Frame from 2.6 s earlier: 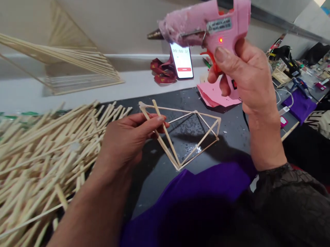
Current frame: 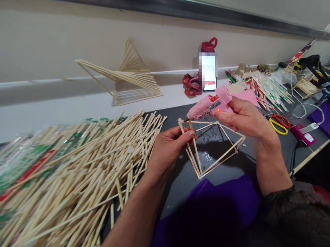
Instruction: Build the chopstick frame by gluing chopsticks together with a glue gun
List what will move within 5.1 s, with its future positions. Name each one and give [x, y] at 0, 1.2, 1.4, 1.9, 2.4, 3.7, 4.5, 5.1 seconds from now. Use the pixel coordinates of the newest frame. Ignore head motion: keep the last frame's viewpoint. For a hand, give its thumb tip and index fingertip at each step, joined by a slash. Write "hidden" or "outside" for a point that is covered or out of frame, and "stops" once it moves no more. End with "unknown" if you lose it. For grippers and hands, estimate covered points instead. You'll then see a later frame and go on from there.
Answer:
pink hot glue gun: [211, 104] [212, 104] [212, 103] [211, 104] [212, 103] [209, 103] [209, 102] [213, 97]
left hand: [196, 133]/[195, 134] [196, 133]/[195, 133] [196, 133]/[195, 133] [195, 134]/[195, 133] [194, 134]/[192, 135] [184, 126]/[176, 118] stops
right hand: [216, 115]/[219, 116] [216, 115]/[220, 116] [216, 115]/[222, 117] [214, 115]/[220, 117] [215, 114]/[221, 116] [209, 113]/[214, 115] [203, 108]/[215, 113] [215, 97]/[214, 106]

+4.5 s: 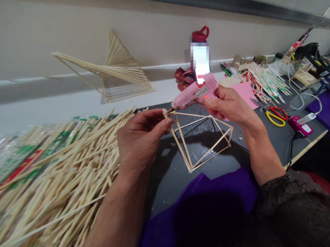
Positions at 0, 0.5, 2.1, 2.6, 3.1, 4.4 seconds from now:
pink hot glue gun: [197, 93] [203, 87] [139, 127] hidden hidden [148, 141]
right hand: [191, 99]/[205, 105] [204, 87]/[204, 97] [152, 184]/[155, 166] [246, 77]/[239, 84] [252, 95]/[254, 92] [259, 59]/[254, 70]

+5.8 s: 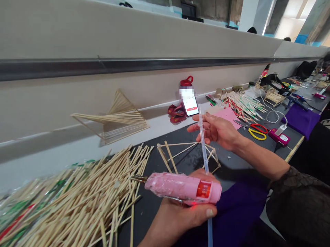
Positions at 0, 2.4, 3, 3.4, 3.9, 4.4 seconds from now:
pink hot glue gun: [185, 189] [199, 185] [201, 187] [200, 188] [202, 187] [204, 195]
long translucent glue stick: [206, 168] [212, 174] [215, 174] [214, 175] [215, 173] [219, 174]
left hand: [216, 212]/[214, 195] [228, 203]/[219, 198] [230, 205]/[221, 201] [230, 207]/[222, 200] [232, 203]/[222, 200] [234, 221]/[227, 204]
right hand: [201, 115]/[192, 120] [217, 98]/[215, 100] [214, 97]/[213, 98] [221, 95]/[220, 98] [221, 93]/[219, 93] [209, 162]/[206, 165]

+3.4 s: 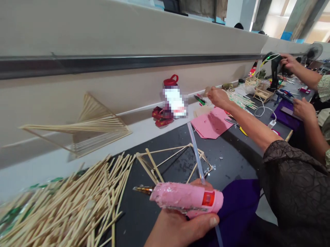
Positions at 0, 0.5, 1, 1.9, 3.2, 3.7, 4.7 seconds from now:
pink hot glue gun: [188, 198] [190, 197] [192, 206] [177, 201] [172, 181] [168, 181] [168, 177]
long translucent glue stick: [203, 182] [205, 179] [208, 180] [223, 163] [236, 165] [234, 163] [232, 159]
left hand: [221, 216]/[213, 208] [222, 211]/[213, 208] [225, 231]/[219, 211] [212, 224]/[213, 195] [171, 183]/[188, 178] [175, 184]/[184, 193] [190, 174]/[190, 177]
right hand: [210, 94]/[209, 97] [209, 92]/[207, 92] [196, 169]/[194, 172] [209, 131]/[201, 137] [215, 176]/[207, 177] [212, 172]/[206, 172] [209, 167]/[207, 166]

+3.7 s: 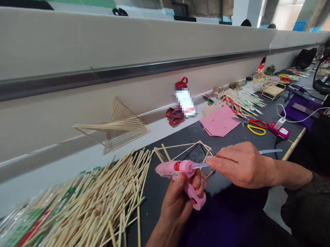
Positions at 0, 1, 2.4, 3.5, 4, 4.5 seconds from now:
long translucent glue stick: [237, 158] [236, 155] [231, 161] [229, 158] [231, 156] [234, 155]
left hand: [184, 174]/[193, 183] [198, 167]/[198, 170] [206, 170]/[203, 183] [199, 164]/[197, 169] [189, 169]/[199, 167] [193, 166]/[196, 168]
right hand: [216, 165]/[211, 165] [214, 161]/[213, 160] [211, 166]/[215, 171] [208, 163]/[201, 164] [204, 160]/[203, 158] [205, 160]/[206, 160]

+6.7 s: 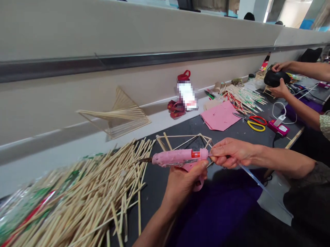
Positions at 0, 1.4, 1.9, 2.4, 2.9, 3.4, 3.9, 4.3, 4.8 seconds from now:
pink hot glue gun: [182, 158] [176, 156] [177, 157] [178, 158] [176, 156] [176, 155] [180, 157] [179, 159] [179, 160]
long translucent glue stick: [239, 165] [235, 141] [234, 151] [237, 164] [230, 144] [228, 138] [233, 148] [239, 156] [239, 159]
left hand: [207, 160]/[203, 175] [201, 153]/[197, 160] unknown
right hand: [205, 156]/[215, 161] [205, 150]/[212, 151] [208, 155]/[213, 162] [206, 156]/[214, 163] [206, 148]/[206, 154] [204, 146]/[203, 144] [206, 150]/[212, 150] [207, 152]/[216, 160] [207, 156]/[218, 160]

